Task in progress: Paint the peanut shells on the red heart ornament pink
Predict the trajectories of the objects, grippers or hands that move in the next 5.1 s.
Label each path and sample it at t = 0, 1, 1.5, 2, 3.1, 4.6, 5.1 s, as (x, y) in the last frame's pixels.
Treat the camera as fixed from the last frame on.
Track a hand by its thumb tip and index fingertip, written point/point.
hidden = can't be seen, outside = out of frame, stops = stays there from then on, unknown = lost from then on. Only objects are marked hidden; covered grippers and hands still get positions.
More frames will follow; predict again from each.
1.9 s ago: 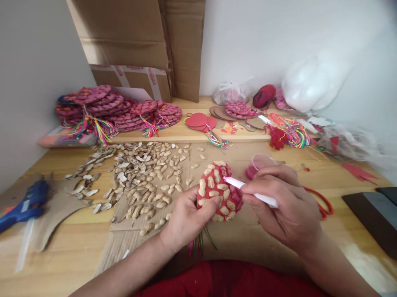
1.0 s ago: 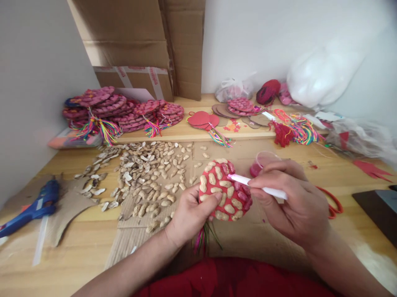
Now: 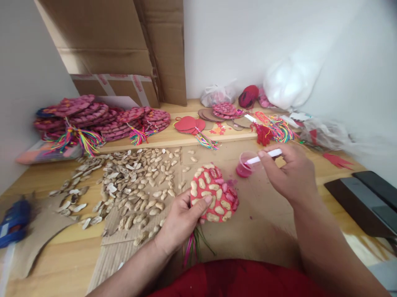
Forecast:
white paint brush pen: (264, 157) (253, 160) (257, 159) (252, 171) (240, 177) (238, 184) (246, 176)
right hand: (262, 153)/(263, 155) (248, 157)/(249, 157) (251, 155)/(254, 158) (250, 173)/(248, 168) (238, 181)/(236, 175) (235, 187)/(232, 183) (244, 180)/(241, 175)

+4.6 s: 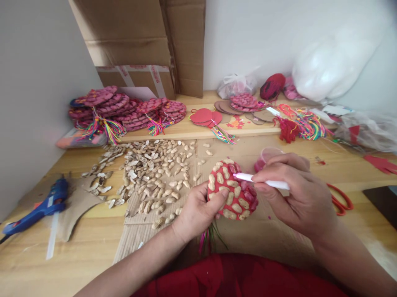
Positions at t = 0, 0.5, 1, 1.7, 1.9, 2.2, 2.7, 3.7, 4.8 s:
white paint brush pen: (261, 181) (271, 172) (274, 171) (277, 171) (279, 170) (279, 169) (277, 172) (280, 173) (280, 170)
left hand: (232, 187)/(223, 202) (226, 185)/(220, 197) (226, 185)/(217, 200) (228, 188)/(229, 189) (228, 190)/(230, 192) (227, 189)/(229, 191) (227, 188)/(228, 191) (227, 189)/(227, 195) (233, 190)/(235, 189)
right hand: (256, 184)/(254, 178) (267, 176)/(266, 171) (272, 174)/(270, 168) (274, 174)/(272, 169) (275, 173)/(274, 168) (274, 173)/(274, 166) (273, 176)/(271, 170) (275, 176)/(275, 171) (276, 174)/(276, 169)

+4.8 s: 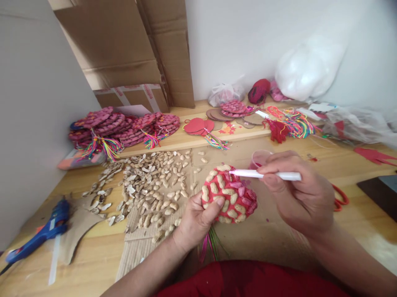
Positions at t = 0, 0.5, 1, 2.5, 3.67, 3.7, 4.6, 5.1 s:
white paint brush pen: (265, 174) (267, 173) (269, 175) (266, 176) (279, 182) (279, 182) (281, 156) (269, 158)
left hand: (226, 197)/(229, 196) (225, 197)/(229, 193) (227, 199)/(232, 195) (223, 195)/(227, 194) (219, 197)/(223, 199) (219, 198)/(223, 200) (220, 191)/(222, 191) (220, 193)/(221, 195)
right hand: (262, 177)/(260, 173) (264, 177)/(261, 172) (264, 177)/(262, 173) (262, 179)/(260, 174) (270, 185)/(274, 176) (270, 185)/(274, 176) (279, 150)/(280, 153) (264, 154)/(266, 155)

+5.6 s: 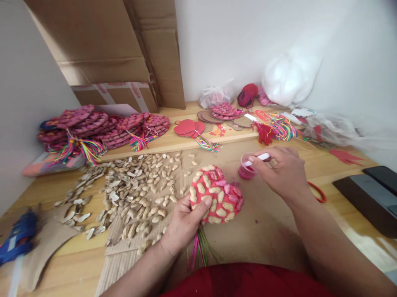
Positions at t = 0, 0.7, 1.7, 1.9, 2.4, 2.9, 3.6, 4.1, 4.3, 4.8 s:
white paint brush pen: (256, 160) (275, 154) (256, 178) (257, 178) (256, 182) (254, 185) (248, 186) (254, 181) (248, 183) (251, 175)
left hand: (211, 198)/(211, 203) (212, 199)/(215, 201) (214, 201)/(217, 203) (216, 202)/(218, 205) (215, 201)/(218, 203) (216, 201)/(219, 199) (214, 198)/(217, 198) (211, 199)/(214, 202) (210, 199)/(213, 201) (210, 202)/(212, 206)
right hand: (251, 157)/(253, 157) (273, 150)/(275, 148) (251, 181)/(251, 176) (252, 180)/(253, 174) (249, 183)/(250, 179) (248, 186)/(247, 182) (243, 188)/(241, 183) (248, 185)/(246, 180) (244, 189)/(241, 186) (249, 178)/(249, 175)

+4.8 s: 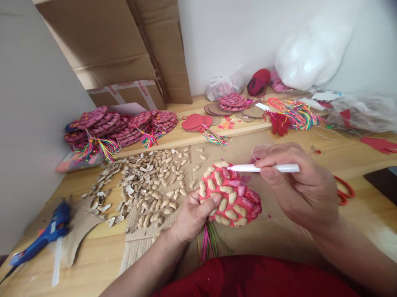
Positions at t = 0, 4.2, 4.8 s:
left hand: (220, 196)/(221, 199) (216, 192)/(206, 206) (217, 193)/(208, 207)

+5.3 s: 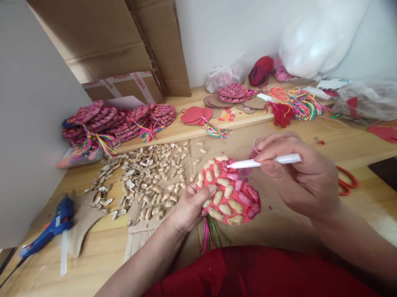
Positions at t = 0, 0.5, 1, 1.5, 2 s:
left hand: (218, 186)/(206, 201) (217, 184)/(207, 200) (221, 189)/(217, 200) (226, 190)/(228, 192) (225, 187)/(225, 190)

